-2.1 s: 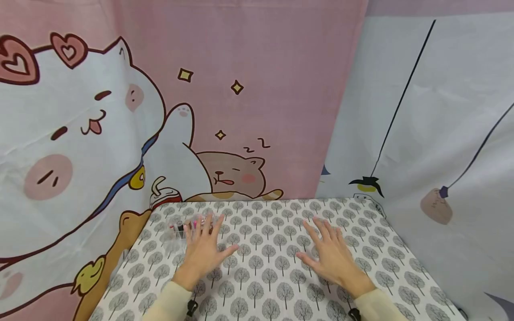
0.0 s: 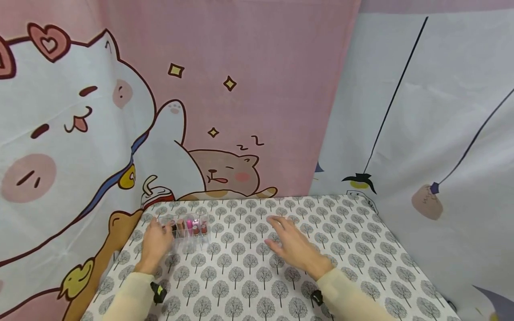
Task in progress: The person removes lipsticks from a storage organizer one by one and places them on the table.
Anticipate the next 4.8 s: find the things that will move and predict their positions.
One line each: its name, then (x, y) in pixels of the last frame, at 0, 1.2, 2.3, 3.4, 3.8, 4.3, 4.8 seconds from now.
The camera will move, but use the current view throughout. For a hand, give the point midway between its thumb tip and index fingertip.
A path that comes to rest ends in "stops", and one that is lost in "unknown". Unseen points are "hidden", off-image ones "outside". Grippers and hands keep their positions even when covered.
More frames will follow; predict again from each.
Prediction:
clear plastic lipstick organizer: (184, 234) (188, 234) (201, 235) (214, 236) (220, 236) (225, 236) (230, 237)
dark red lipstick: (197, 229) (201, 230) (213, 230) (228, 230) (233, 231) (238, 231) (244, 233)
dark red lipstick: (204, 228) (208, 229) (221, 228) (235, 228) (241, 230) (246, 230) (252, 232)
left hand: (164, 221) (165, 227) (178, 228) (195, 227) (201, 226) (208, 228) (215, 231)
right hand: (271, 229) (242, 232) (232, 237) (244, 241) (249, 241) (255, 242) (261, 243)

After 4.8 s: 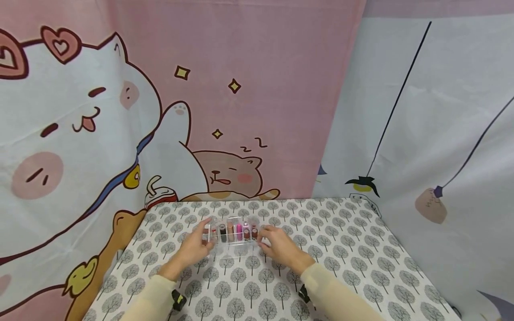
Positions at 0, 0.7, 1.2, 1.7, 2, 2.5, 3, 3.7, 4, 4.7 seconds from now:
clear plastic lipstick organizer: (233, 237) (240, 239) (245, 240) (250, 241) (253, 242) (259, 245) (262, 246) stops
dark red lipstick: (247, 234) (253, 236) (258, 237) (262, 239) (267, 240) (272, 243) (276, 243) stops
dark red lipstick: (255, 233) (261, 235) (266, 236) (271, 239) (275, 240) (281, 243) stops
left hand: (218, 231) (226, 234) (233, 237) (237, 238) (241, 239) (246, 240) (250, 241) stops
right hand: (264, 245) (272, 248) (277, 250) (282, 252) (285, 253) (291, 256) (295, 258) (295, 254) (294, 245) (289, 239)

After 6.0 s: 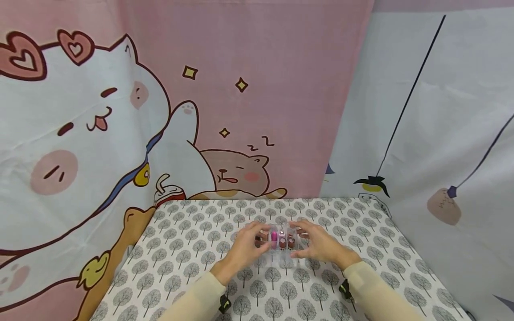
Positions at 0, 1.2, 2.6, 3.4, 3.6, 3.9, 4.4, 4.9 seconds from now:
dark red lipstick: (283, 243) (281, 240) (277, 236) (265, 229) (262, 227) (257, 223) (250, 220) (241, 216)
left hand: (278, 236) (291, 243) (291, 238) (280, 231) (275, 228) (270, 224) (263, 221) (253, 217)

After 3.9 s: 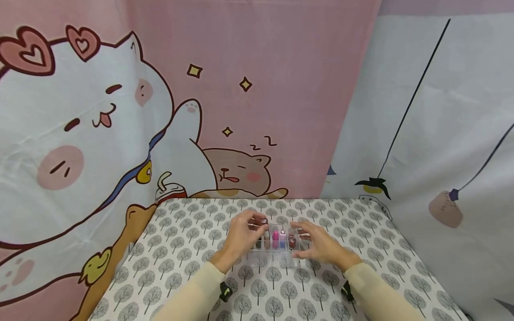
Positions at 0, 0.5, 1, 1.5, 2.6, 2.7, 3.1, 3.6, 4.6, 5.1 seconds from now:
dark red lipstick: (259, 222) (252, 219) (243, 215) (230, 213) (203, 216) (200, 216) (195, 217) (192, 220) (195, 224) (195, 224)
left hand: (272, 224) (264, 220) (255, 216) (242, 214) (213, 217) (211, 217) (206, 218) (201, 222) (204, 214) (229, 209)

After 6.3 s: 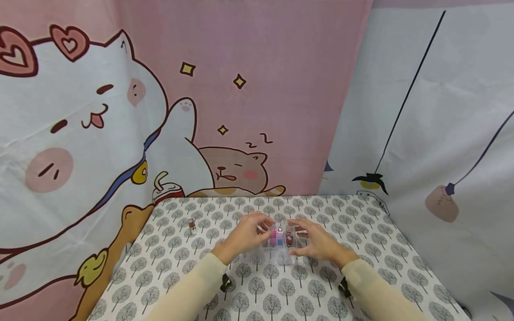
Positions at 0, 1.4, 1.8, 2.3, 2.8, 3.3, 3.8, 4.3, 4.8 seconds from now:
dark red lipstick: (289, 240) (289, 238) (287, 238) (287, 235) (284, 232) (281, 229) (273, 223) (260, 218) (245, 213)
left hand: (279, 230) (298, 241) (298, 242) (298, 239) (296, 235) (294, 232) (285, 226) (272, 219) (258, 214)

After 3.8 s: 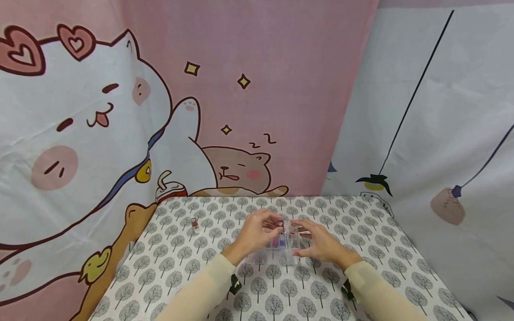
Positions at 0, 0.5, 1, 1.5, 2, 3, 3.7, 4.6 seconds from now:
dark red lipstick: (275, 224) (262, 219) (248, 212) (228, 209) (215, 212) (206, 221) (199, 223) (186, 225)
left hand: (288, 226) (275, 220) (261, 214) (241, 210) (226, 214) (217, 222) (210, 223) (197, 226)

